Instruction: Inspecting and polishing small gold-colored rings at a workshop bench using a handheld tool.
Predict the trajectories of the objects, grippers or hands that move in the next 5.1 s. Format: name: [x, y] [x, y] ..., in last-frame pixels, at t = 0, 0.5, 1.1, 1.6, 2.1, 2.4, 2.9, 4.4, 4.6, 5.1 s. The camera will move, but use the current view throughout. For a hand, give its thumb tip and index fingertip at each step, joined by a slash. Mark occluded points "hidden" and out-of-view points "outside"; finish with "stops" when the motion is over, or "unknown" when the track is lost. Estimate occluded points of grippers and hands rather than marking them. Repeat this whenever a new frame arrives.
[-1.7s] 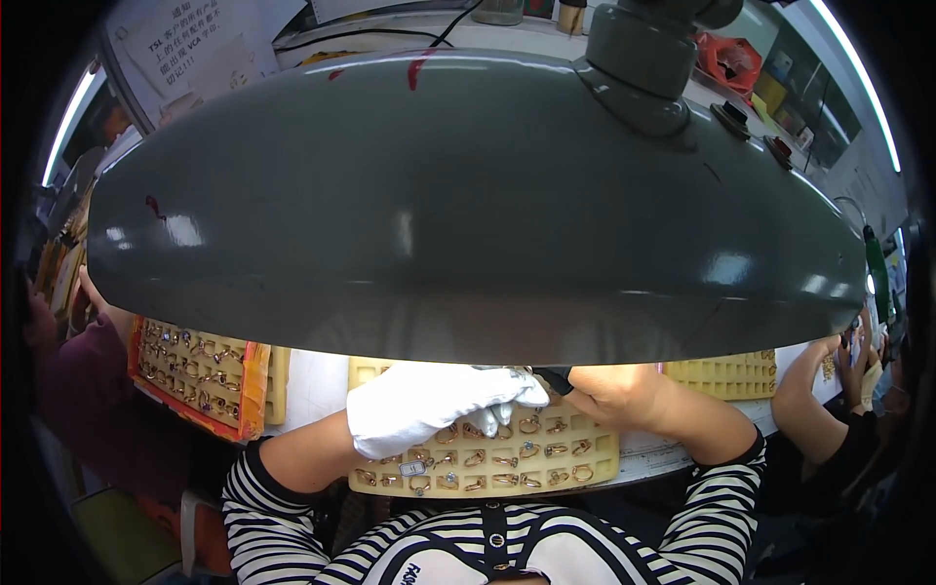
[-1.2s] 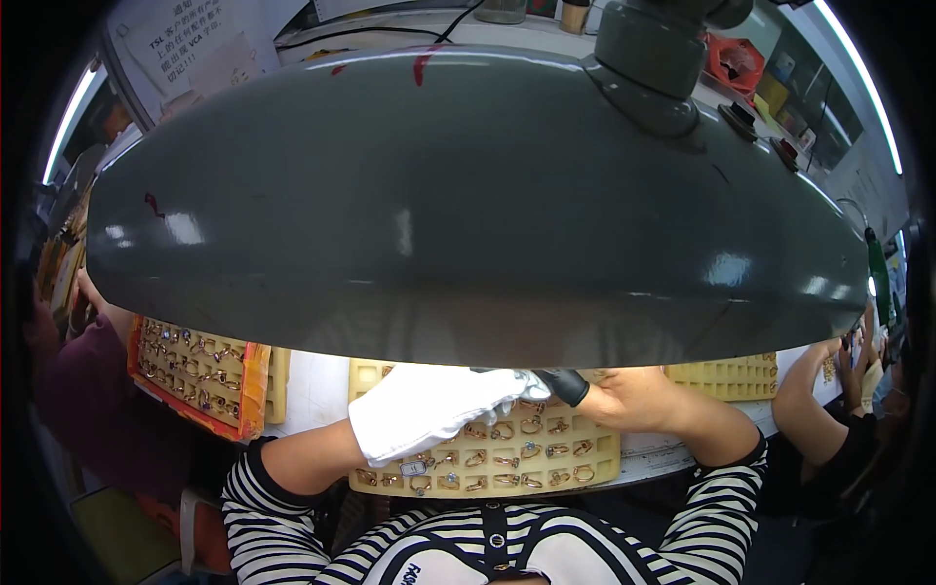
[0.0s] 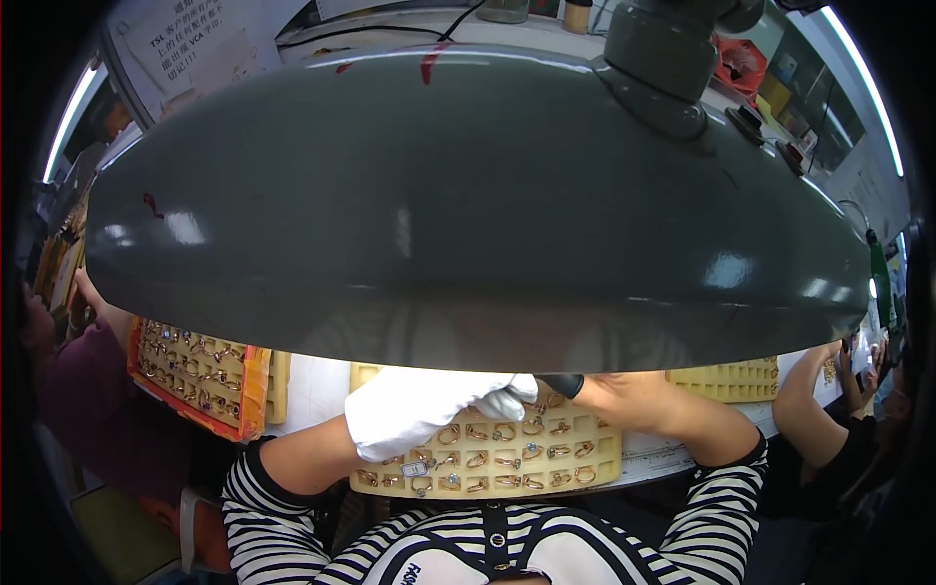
left hand: [500, 365]/[530, 378] [492, 386]/[524, 379] [506, 392]/[516, 379] [481, 384]/[510, 348] [477, 392]/[519, 351] [477, 392]/[521, 354] [474, 405]/[508, 371] [470, 405]/[505, 376] [472, 409]/[506, 380] [493, 377]/[517, 389]
right hand: [548, 379]/[527, 357] [544, 375]/[539, 370] [552, 370]/[544, 371] [557, 368]/[542, 345] [568, 374]/[553, 361] [584, 373]/[574, 371] [571, 372]/[564, 357] [565, 379]/[544, 361] [565, 378]/[544, 358] [575, 372]/[551, 355]

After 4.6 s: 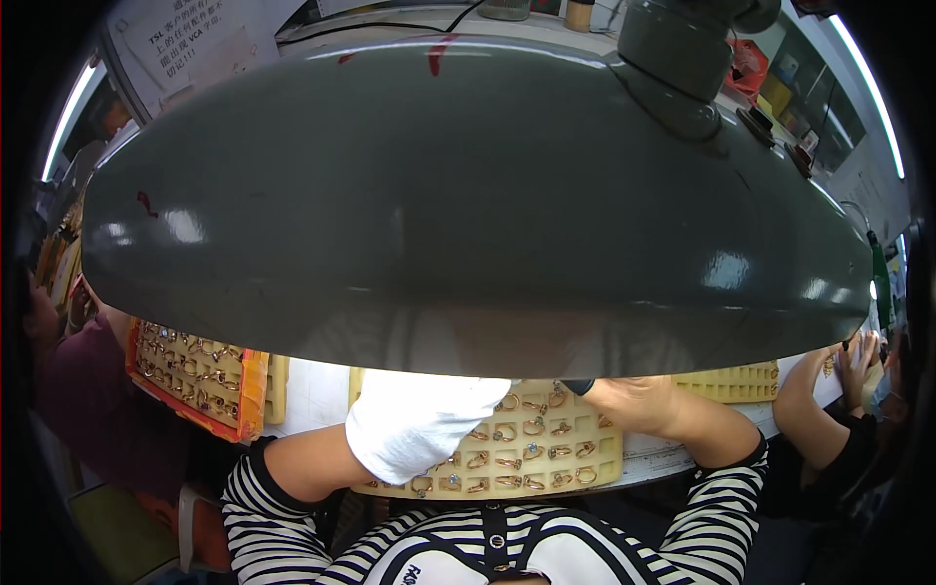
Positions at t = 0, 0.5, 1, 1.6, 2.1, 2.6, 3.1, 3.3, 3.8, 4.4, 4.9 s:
left hand: [472, 411]/[506, 382] [493, 379]/[517, 390] [479, 399]/[510, 375] [466, 405]/[494, 381] [464, 406]/[492, 383] [479, 407]/[503, 374] [463, 415]/[496, 387] [467, 410]/[497, 385] [469, 413]/[498, 384] stops
right hand: [565, 380]/[544, 360] [576, 374]/[552, 357] [559, 383]/[551, 360] [565, 375]/[546, 361] [571, 378]/[549, 371] [555, 397]/[546, 384] [570, 380]/[557, 365] [570, 363]/[554, 350] [568, 366]/[553, 350] [611, 346]/[605, 336] [619, 326]/[633, 300]

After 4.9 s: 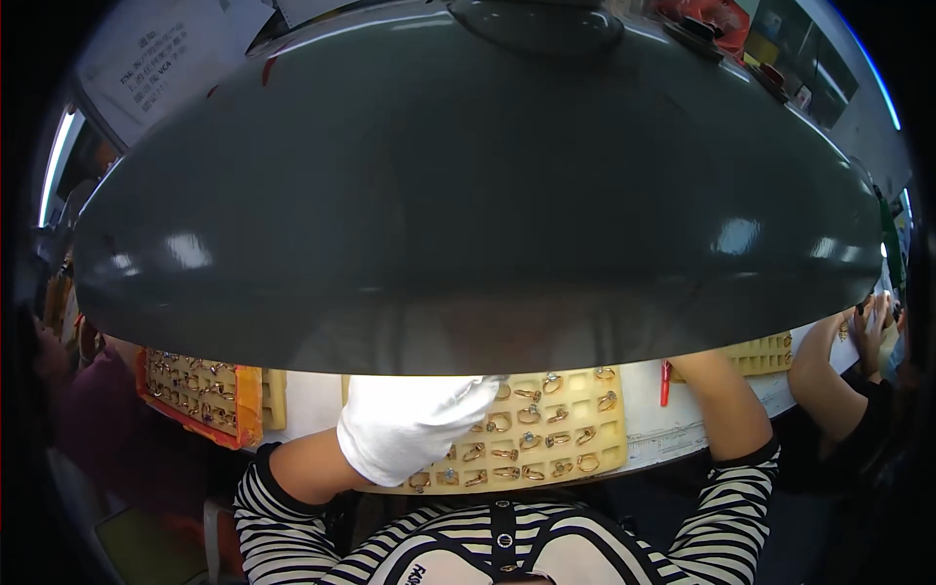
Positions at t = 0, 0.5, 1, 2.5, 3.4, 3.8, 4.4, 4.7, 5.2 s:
silver jeweler's loupe: hidden [542, 415] [522, 421] hidden [620, 263] stops
left hand: [467, 406]/[492, 379] [439, 430]/[472, 407] [469, 422]/[478, 382] [497, 391]/[497, 371] [473, 358]/[475, 341] [447, 335]/[456, 318] [324, 257]/[338, 231] [343, 250]/[369, 233] [394, 280]/[400, 280]
right hand: [616, 302]/[628, 274] [580, 406]/[596, 397] [587, 420]/[611, 422] [639, 263]/[635, 256] [662, 328]/[674, 332] [789, 344]/[789, 337] [736, 325]/[734, 317] [474, 373]/[462, 364] [447, 353]/[446, 337]

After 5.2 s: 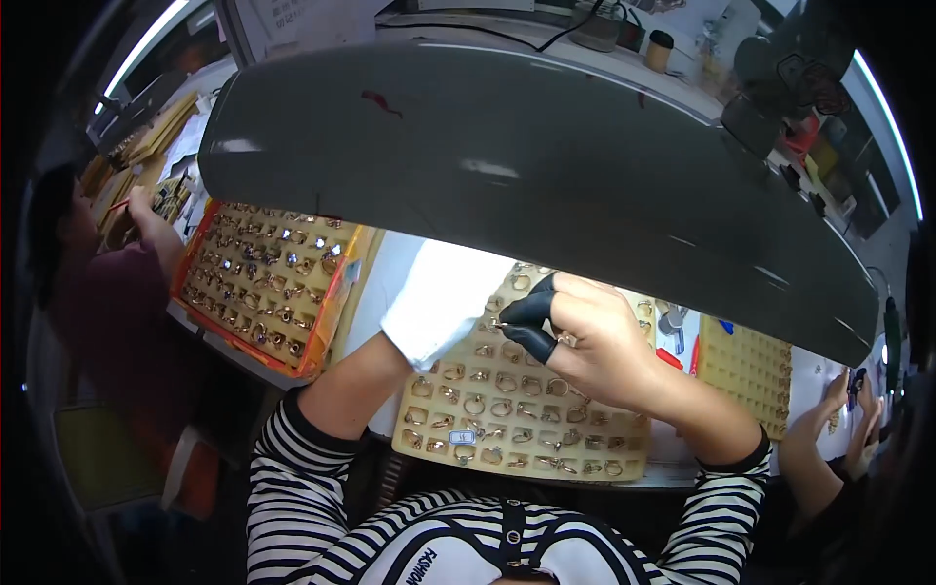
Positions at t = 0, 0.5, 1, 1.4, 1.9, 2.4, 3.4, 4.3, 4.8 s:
gold ring with stone: [500, 325] [579, 346] [572, 353] [576, 351] [576, 355] [581, 348] [575, 351] [582, 355] [582, 359]
left hand: [504, 266]/[505, 268] [554, 357]/[580, 339] [548, 379]/[556, 361] [549, 368]/[583, 350] [553, 366]/[577, 357] [537, 370]/[570, 340] [539, 372]/[559, 353] [546, 378]/[566, 367] [538, 381]/[560, 361]
right hand: [530, 341]/[534, 327] [624, 355]/[621, 348] [598, 360]/[591, 335] [616, 353]/[611, 339] [610, 360]/[585, 346] [605, 334]/[594, 362] [600, 366]/[591, 347] [613, 365]/[603, 351] [623, 369]/[620, 367]

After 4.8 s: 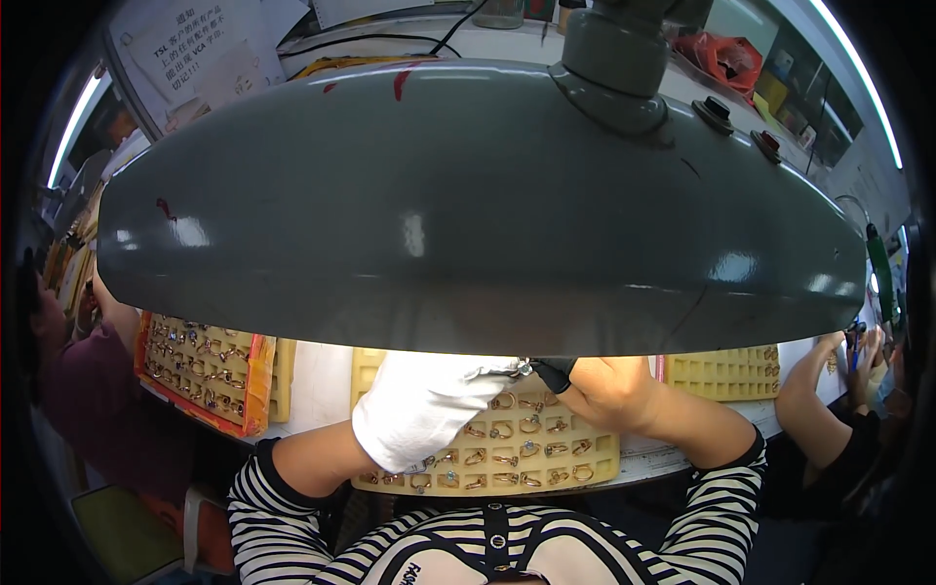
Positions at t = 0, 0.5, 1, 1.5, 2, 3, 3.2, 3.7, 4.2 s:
left hand: [482, 397]/[501, 372] [475, 399]/[507, 369] [491, 396]/[512, 366] [471, 383]/[499, 361] [467, 383]/[498, 362] [462, 390]/[488, 369] [461, 394]/[484, 366] [461, 390]/[493, 359] [479, 389]/[521, 356]
right hand: [573, 369]/[567, 370] [570, 365]/[557, 358] [568, 375]/[565, 379] [572, 378]/[541, 352] [569, 377]/[544, 355] [545, 355]/[533, 365] [552, 349]/[540, 372] [542, 369]/[527, 338] [567, 368]/[555, 353]

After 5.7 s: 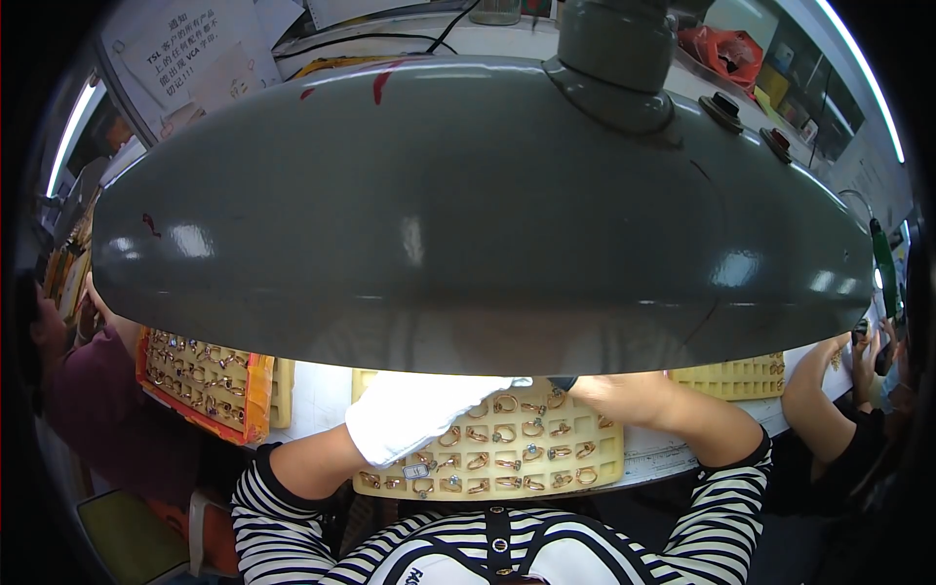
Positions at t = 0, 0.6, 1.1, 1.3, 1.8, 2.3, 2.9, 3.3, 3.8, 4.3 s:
left hand: [475, 386]/[504, 359] [462, 396]/[492, 369] [464, 400]/[495, 369] [495, 377]/[507, 365] [504, 360]/[524, 370] [494, 379]/[521, 382] [491, 369]/[521, 376] [489, 385]/[513, 380] [476, 394]/[515, 394] [498, 368]/[513, 377]
right hand: [559, 372]/[534, 360] [573, 370]/[554, 353] [578, 372]/[577, 376] [581, 379]/[562, 370] [547, 372]/[533, 357] [552, 377]/[537, 356] [544, 377]/[530, 354] [537, 392]/[525, 376] [532, 385]/[509, 389] [530, 387]/[521, 378]

